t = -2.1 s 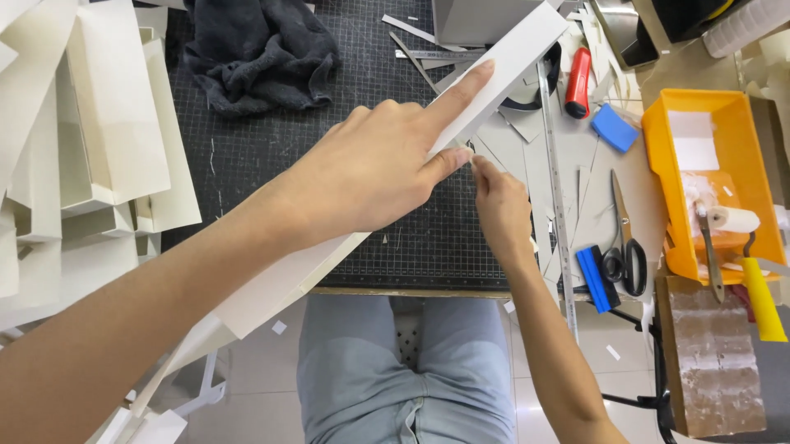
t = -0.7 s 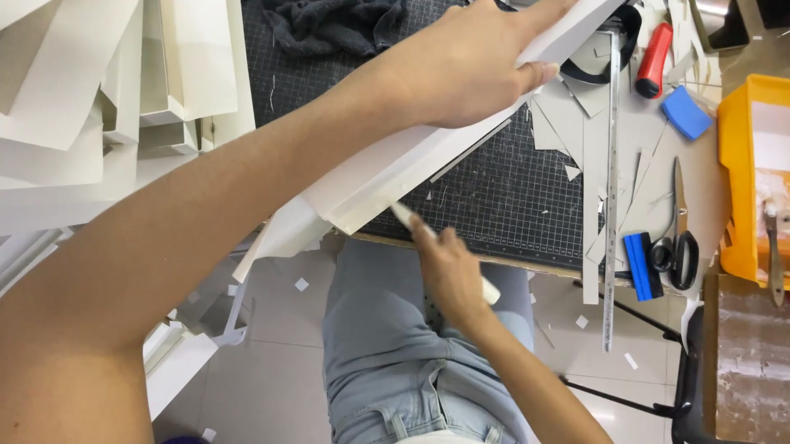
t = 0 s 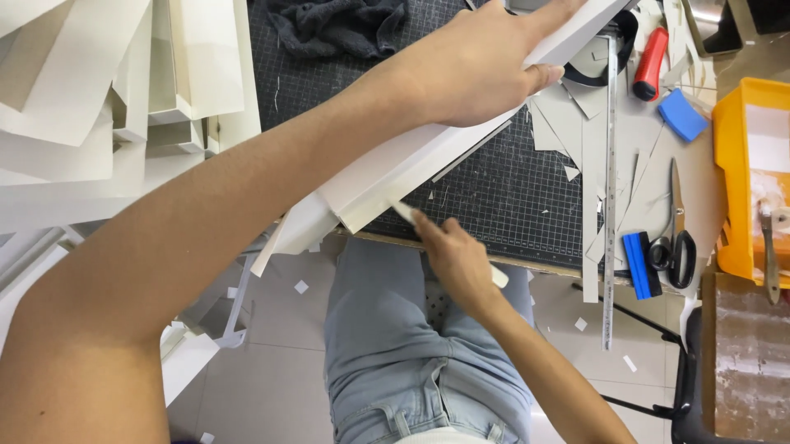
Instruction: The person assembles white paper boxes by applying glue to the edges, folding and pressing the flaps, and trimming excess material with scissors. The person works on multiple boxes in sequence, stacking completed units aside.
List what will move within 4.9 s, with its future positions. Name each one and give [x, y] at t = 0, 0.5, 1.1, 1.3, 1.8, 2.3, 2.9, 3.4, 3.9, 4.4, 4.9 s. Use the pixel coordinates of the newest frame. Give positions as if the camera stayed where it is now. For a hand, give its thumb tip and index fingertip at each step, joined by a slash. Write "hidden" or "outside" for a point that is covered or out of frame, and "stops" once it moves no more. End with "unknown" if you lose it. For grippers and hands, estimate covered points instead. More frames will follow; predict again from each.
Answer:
white paper box: [426, 142] [424, 143] [434, 135] [434, 136] [428, 128] [398, 140] [375, 149] [368, 160] [368, 160] [368, 161] [373, 157]
white bone folder: [449, 243] [445, 243] [418, 267] [426, 262] [468, 219] [422, 253] [428, 247] stops
left hand: [547, 68]/outside [546, 70]/[566, 10] [551, 60]/[530, 56] [554, 62]/[531, 58] [562, 60]/[535, 64] unknown
right hand: [420, 229]/[415, 207] [421, 231]/[417, 207] [401, 262]/[386, 228] [409, 250]/[398, 218] [446, 200]/[444, 186] [400, 244]/[388, 231] [412, 242]/[397, 230] stops

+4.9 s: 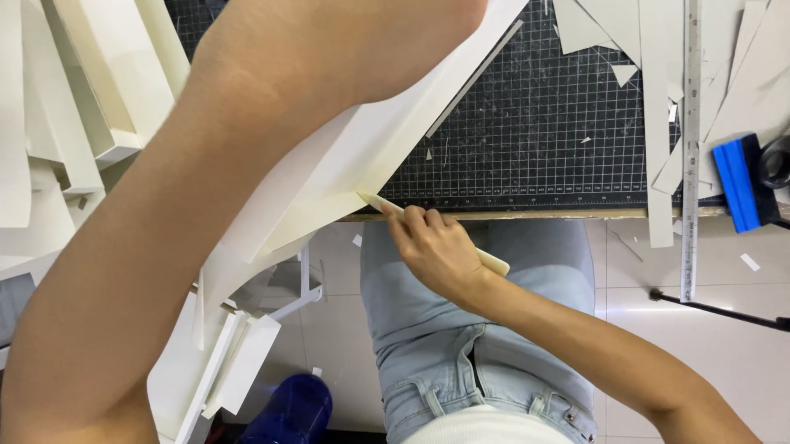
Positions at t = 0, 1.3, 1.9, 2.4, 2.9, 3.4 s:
white paper box: [349, 130] [353, 113] [358, 121] [366, 132] [372, 125] [356, 109]
white bone folder: [433, 232] [433, 230] [440, 226] [494, 169] [547, 93] [460, 207]
right hand: [406, 223]/[397, 212] [402, 221]/[388, 204] [417, 210]/[399, 195] [464, 151]/[450, 124] [528, 54]/[526, 25] [441, 202]/[420, 159]

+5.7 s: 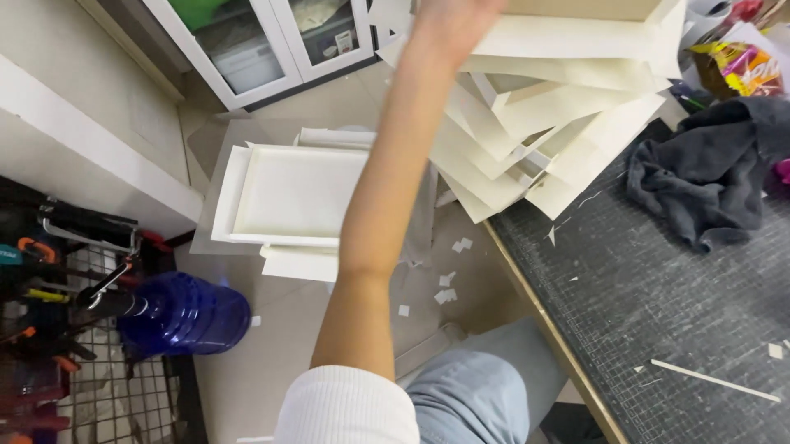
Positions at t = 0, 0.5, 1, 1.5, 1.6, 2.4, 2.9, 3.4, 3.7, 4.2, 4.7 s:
white paper box: [300, 195] [286, 218] [362, 200] [647, 352] [700, 396] [692, 397] [726, 403] [707, 359] [697, 348] [696, 346] [669, 354]

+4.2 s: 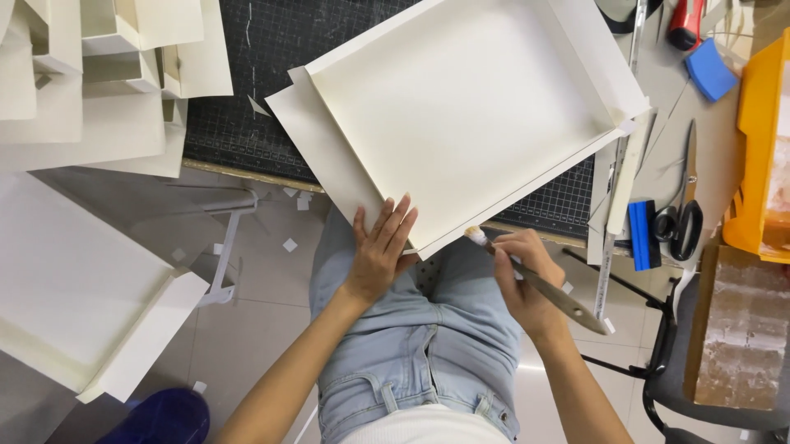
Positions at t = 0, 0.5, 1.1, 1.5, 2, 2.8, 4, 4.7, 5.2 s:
white paper box: [459, 111] [446, 144] [426, 164] [441, 165] [437, 160] [503, 135] [537, 93] [438, 179] [478, 171]
wooden-handled glue brush: [537, 281] [769, 270] [650, 53] [601, 42] [590, 35] [623, 242] outside outside [656, 117]
left hand: [425, 255]/[418, 210] [317, 276]/[352, 226] [513, 43]/[545, 39] [516, 57]/[542, 31] [517, 49]/outside [554, 244]/[568, 246] [576, 71]/[593, 75] [384, 115]/[375, 83] [546, 97]/[587, 49]
right hand: [499, 245]/[494, 248] [742, 233]/[733, 233] [633, 33]/[609, 51] [583, 28]/[562, 48] [575, 24]/[555, 46] [593, 227]/[582, 238] outside outside [644, 101]/[618, 115]

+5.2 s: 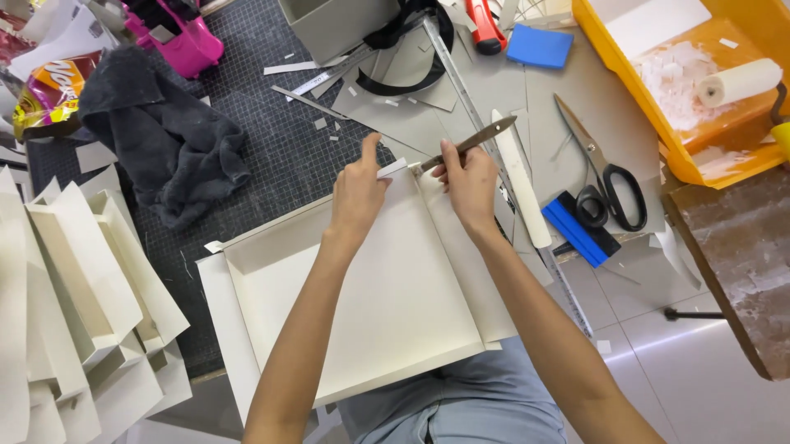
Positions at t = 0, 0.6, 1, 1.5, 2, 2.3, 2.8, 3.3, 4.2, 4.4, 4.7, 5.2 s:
white paper box: [352, 284] [352, 271] [353, 271] [359, 272] [344, 281] [351, 282] [348, 286] [339, 286] [330, 296] stops
white bone folder: [521, 180] [521, 180] [521, 180] [521, 180] [521, 180] [521, 180] [521, 180] [521, 180] [514, 162] [431, 205] [429, 225] [431, 219]
wooden-handled glue brush: [467, 144] [542, 189] [569, 303] [552, 310] [745, 182] [736, 181] [721, 181] stops
left hand: [381, 182]/[376, 135] [409, 221]/[407, 188] [482, 338]/[492, 336] [479, 330]/[471, 343] [476, 340]/[454, 332] [380, 189]/[380, 148] [379, 159]/[390, 162] [370, 172]/[381, 158] [394, 183]/[391, 183] stops
right hand: [446, 141]/[439, 161] [520, 180]/[511, 194] [541, 294]/[532, 307] [533, 301]/[521, 318] [701, 173]/[709, 154] [697, 171]/[686, 131] [417, 223]/[434, 176] [408, 202]/[400, 175] [506, 180]/[516, 161] [439, 218]/[434, 187] [433, 229]/[431, 203] [435, 226]/[433, 201]

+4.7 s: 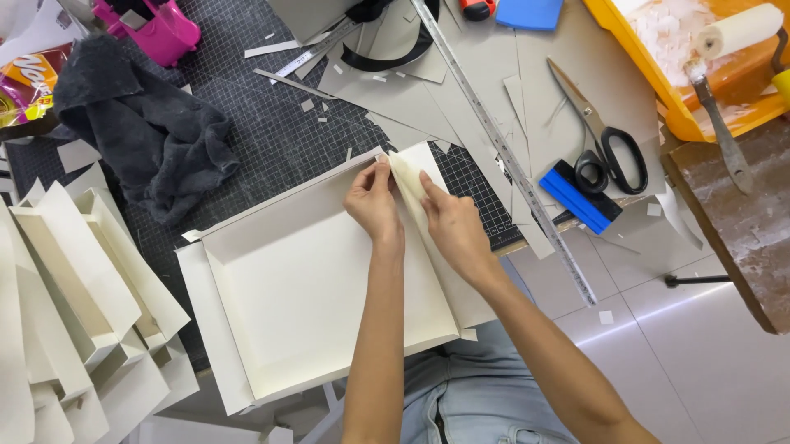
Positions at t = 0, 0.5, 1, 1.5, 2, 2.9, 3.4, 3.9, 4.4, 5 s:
white bone folder: [422, 197] [423, 191] [422, 192] [431, 198] [427, 194] [432, 193] [406, 178] [425, 189] [423, 196] [424, 185]
right hand: [427, 202]/[423, 176] [427, 198]/[424, 173] [429, 199]/[425, 175] [433, 199]/[429, 181] [432, 201]/[425, 180] [430, 203]/[425, 179] [410, 193]/[401, 168] [429, 191]/[421, 166] [430, 198]/[424, 178] [411, 208]/[423, 168]

